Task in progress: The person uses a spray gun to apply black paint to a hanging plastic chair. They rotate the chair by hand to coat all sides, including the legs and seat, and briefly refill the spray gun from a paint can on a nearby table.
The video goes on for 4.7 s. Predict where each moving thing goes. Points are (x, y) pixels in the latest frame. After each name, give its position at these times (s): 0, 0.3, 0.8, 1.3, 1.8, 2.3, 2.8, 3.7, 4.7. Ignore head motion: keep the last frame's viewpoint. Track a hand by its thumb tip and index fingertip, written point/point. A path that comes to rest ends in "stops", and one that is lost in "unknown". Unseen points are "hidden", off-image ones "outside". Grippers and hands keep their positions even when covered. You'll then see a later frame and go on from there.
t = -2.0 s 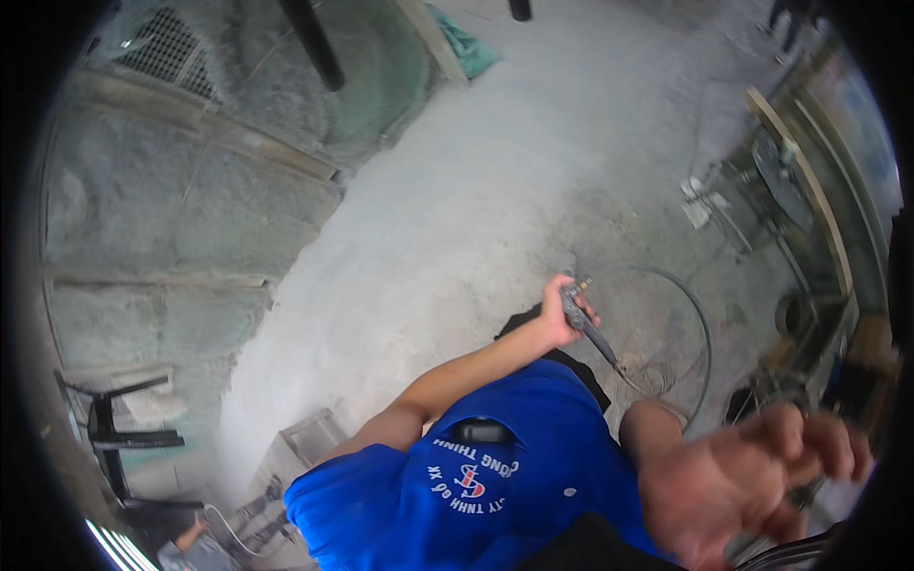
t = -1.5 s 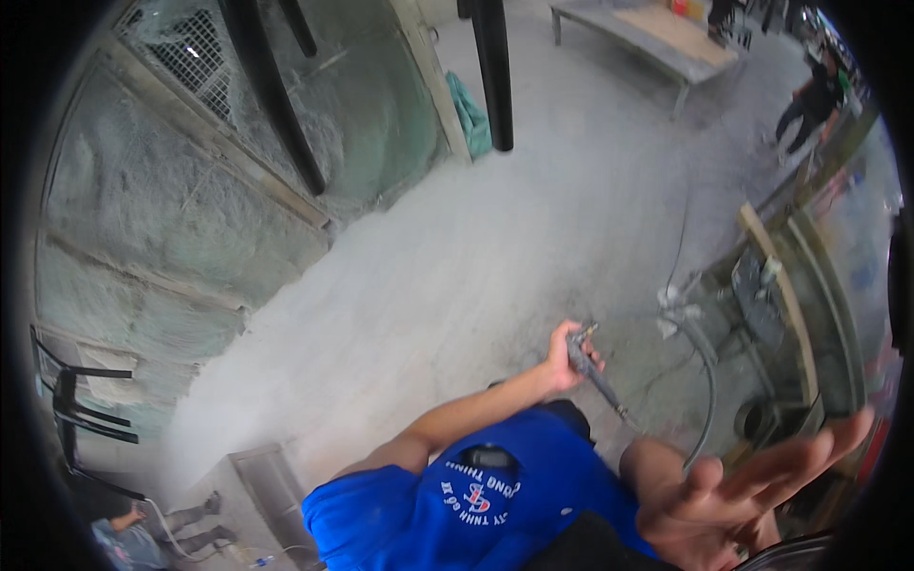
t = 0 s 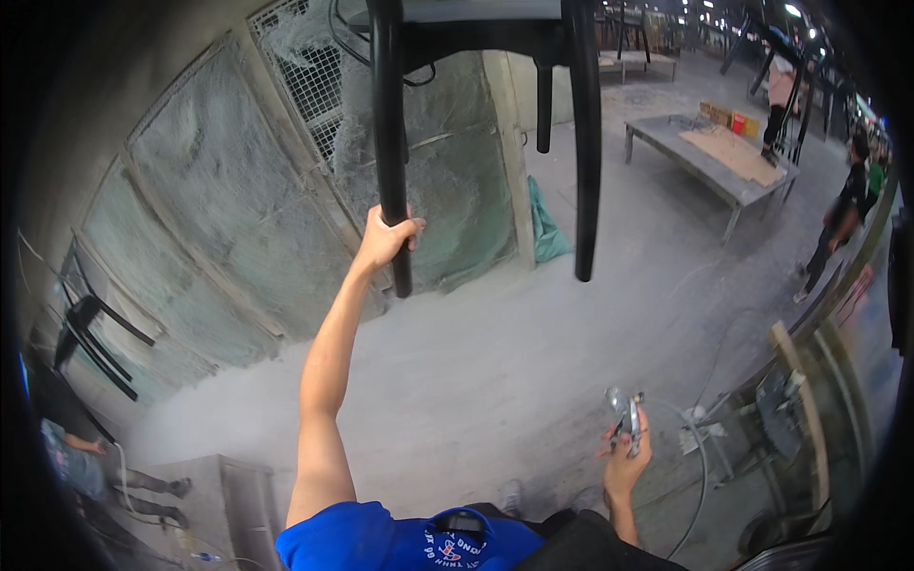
black chair: (478, 43) (517, 57) (605, 69) (609, 112) (609, 67) (560, 76) (455, 69) (374, 82) hidden
silver hose-fed spray gun: (626, 418) (601, 372) (588, 290) (567, 242) (619, 354) (625, 227) (521, 358) (638, 482) (770, 497)
left hand: (421, 223)/(407, 223) (430, 278)/(414, 262) (391, 387)/(365, 349) (378, 447)/(364, 399) (391, 427)/(398, 390) (317, 515)/(316, 466) (292, 525)/(280, 449) (340, 262)/(336, 256) (783, 395)/(769, 381)
right hand: (623, 429)/(635, 406) (595, 383)/(609, 362) (611, 319)/(591, 275) (555, 255)/(586, 215) (570, 380)/(640, 357) (632, 237)/(630, 209) (511, 363)/(525, 345) (632, 486)/(644, 477) (762, 498)/(774, 501)

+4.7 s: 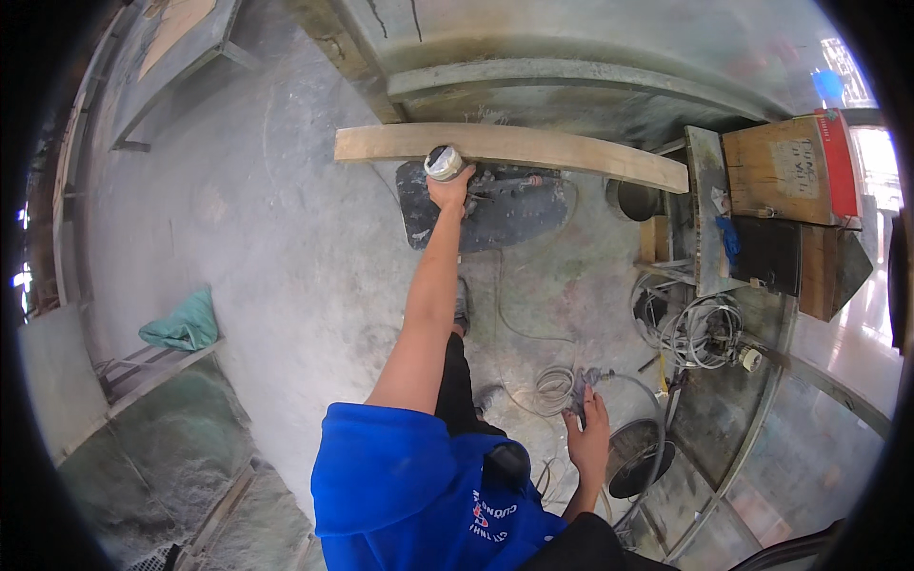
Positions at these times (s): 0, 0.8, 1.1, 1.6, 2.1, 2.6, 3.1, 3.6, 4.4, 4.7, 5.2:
silver hose-fed spray gun: (583, 393) hidden hidden hidden hidden outside outside outside hidden hidden hidden
spray gun with paint cup: (448, 168) outside outside outside outside outside outside hidden hidden hidden hidden
left hand: (473, 170)/(436, 172) (465, 512)/(417, 505) outside outside outside outside unknown
right hand: (568, 418)/(594, 388) (468, 486)/(459, 459) (432, 533)/(428, 520) outside/(361, 562) (349, 570)/(354, 563) outside/(358, 568) outside unknown

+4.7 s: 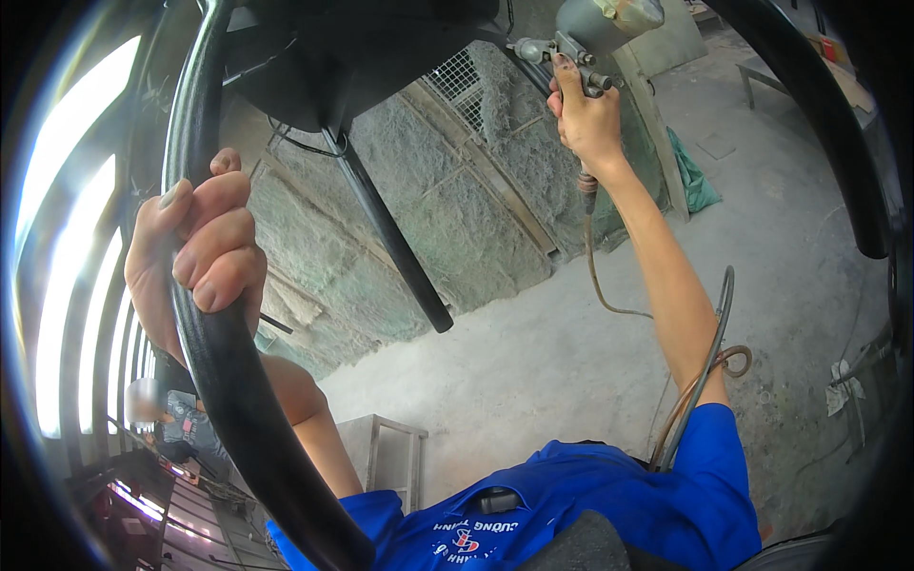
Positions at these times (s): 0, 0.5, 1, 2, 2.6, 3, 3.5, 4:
black chair: (350, 50) (354, 52) (356, 54) (333, 111) (304, 185) (429, 205) (482, 151) (450, 156)
spray gun with paint cup: (583, 46) (516, 56) (572, 66) (654, 220) (652, 239) (641, 238) (646, 244) (667, 248)
left hand: (170, 180)/(208, 155) (166, 172)/(210, 147) (146, 179)/(187, 158) (250, 135)/(259, 136) (313, 67)/(315, 68) (448, 63)/(454, 68) (501, 75)/(498, 80) (348, 174)/(290, 182)
right hand: (556, 61)/(549, 96) (497, 78)/(492, 115) (542, 85)/(533, 121) (629, 246)/(627, 274) (639, 268)/(639, 292) (635, 266)/(634, 285) (640, 281)/(634, 285) (655, 278)/(655, 291)

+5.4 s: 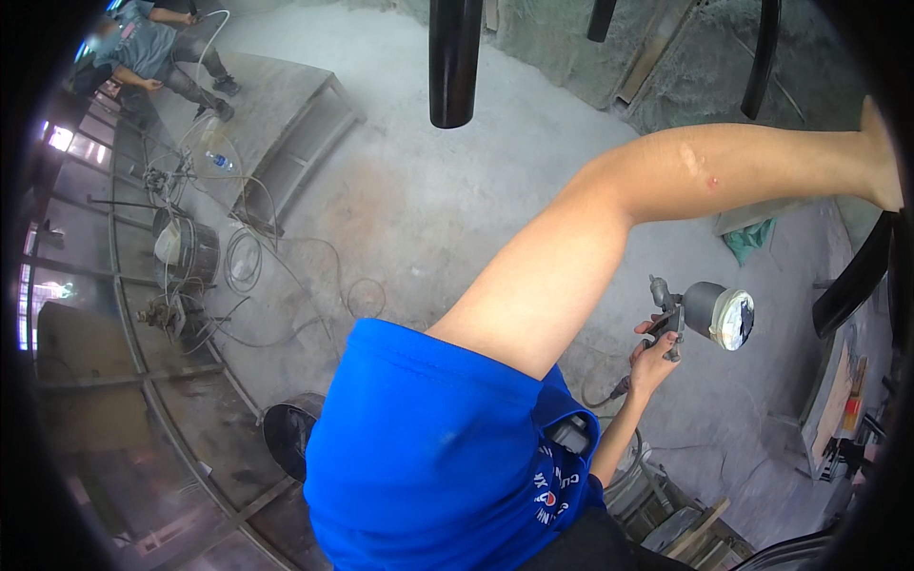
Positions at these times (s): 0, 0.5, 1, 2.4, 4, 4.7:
black chair: (743, 50) outside stops
silver hose-fed spray gun: hidden hidden hidden (701, 524) (597, 278) (536, 100)
spray gun with paint cup: (697, 314) (679, 326) (697, 341) (724, 452) hidden hidden
right hand: (677, 328)/(655, 320) (650, 336)/(652, 333) (652, 336)/(656, 346) (709, 509)/(706, 521) (595, 302)/(615, 277) (529, 111)/(542, 95)

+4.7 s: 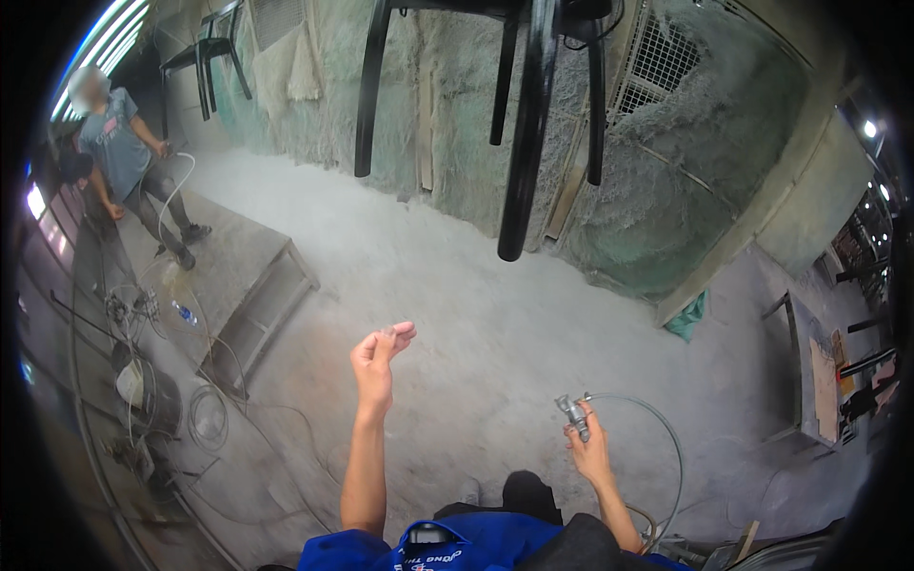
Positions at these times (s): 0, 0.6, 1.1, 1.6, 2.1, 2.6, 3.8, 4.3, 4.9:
black chair: (493, 21) (491, 13) outside outside outside (498, 14) outside outside outside
silver hose-fed spray gun: (574, 414) (579, 341) (493, 192) (488, 226) (504, 331) (484, 362) (406, 210) (568, 148) (514, 278)
left hand: (385, 331)/(400, 327) (491, 157)/(462, 111) (351, 156)/(365, 95) (317, 135)/(341, 97) (461, 120)/(449, 89) (449, 127)/(441, 123) (300, 82)/(314, 75) (298, 99)/(312, 90) (315, 113)/(329, 101)
right hand: (569, 430)/(578, 406) (575, 346)/(586, 335) (484, 221)/(508, 188) (472, 244)/(514, 230) (489, 341)/(529, 335) (470, 367)/(504, 360) (406, 203)/(401, 203) (573, 146)/(563, 139) (508, 270)/(528, 267)

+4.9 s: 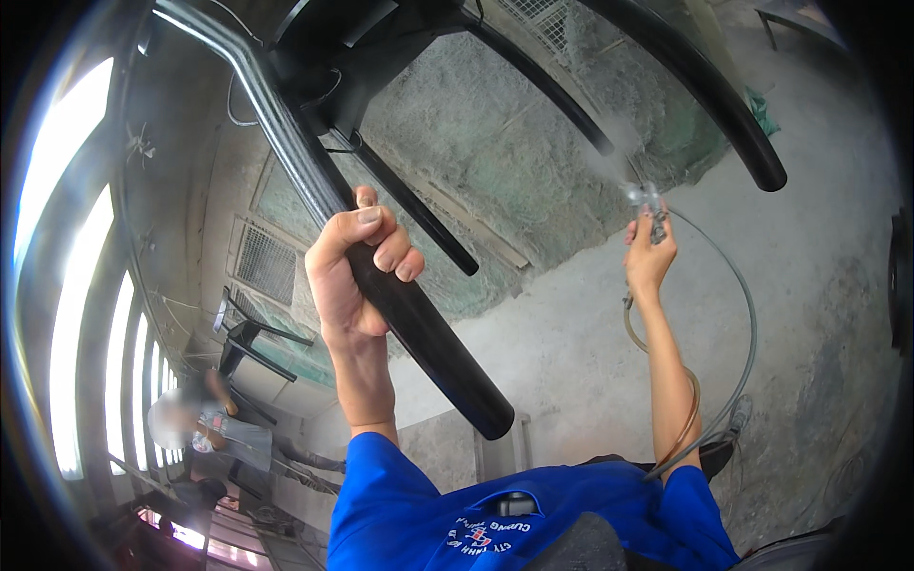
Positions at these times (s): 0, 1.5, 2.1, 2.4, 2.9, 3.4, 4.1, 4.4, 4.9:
black chair: (364, 57) (312, 121) (301, 102) (307, 107) (318, 115) (326, 159) (353, 123) stops
silver hose-fed spray gun: (650, 210) (285, 94) outside outside outside (554, 107) (472, 34) (345, 53) (492, 41)
left hand: (361, 214)/(363, 196) (394, 225)/(381, 227) (358, 279)/(348, 272) (373, 259)/(362, 258) (415, 224)/(404, 225) (330, 298)/(327, 303) (363, 262)/(361, 265) (373, 257)/(370, 259) (373, 245)/(371, 246)
right hand: (639, 208)/(647, 192) (268, 121)/(289, 77) outside outside outside (554, 112)/(555, 93) (457, 35)/(463, 18) (338, 40)/(355, 43) (489, 21)/(489, 38)

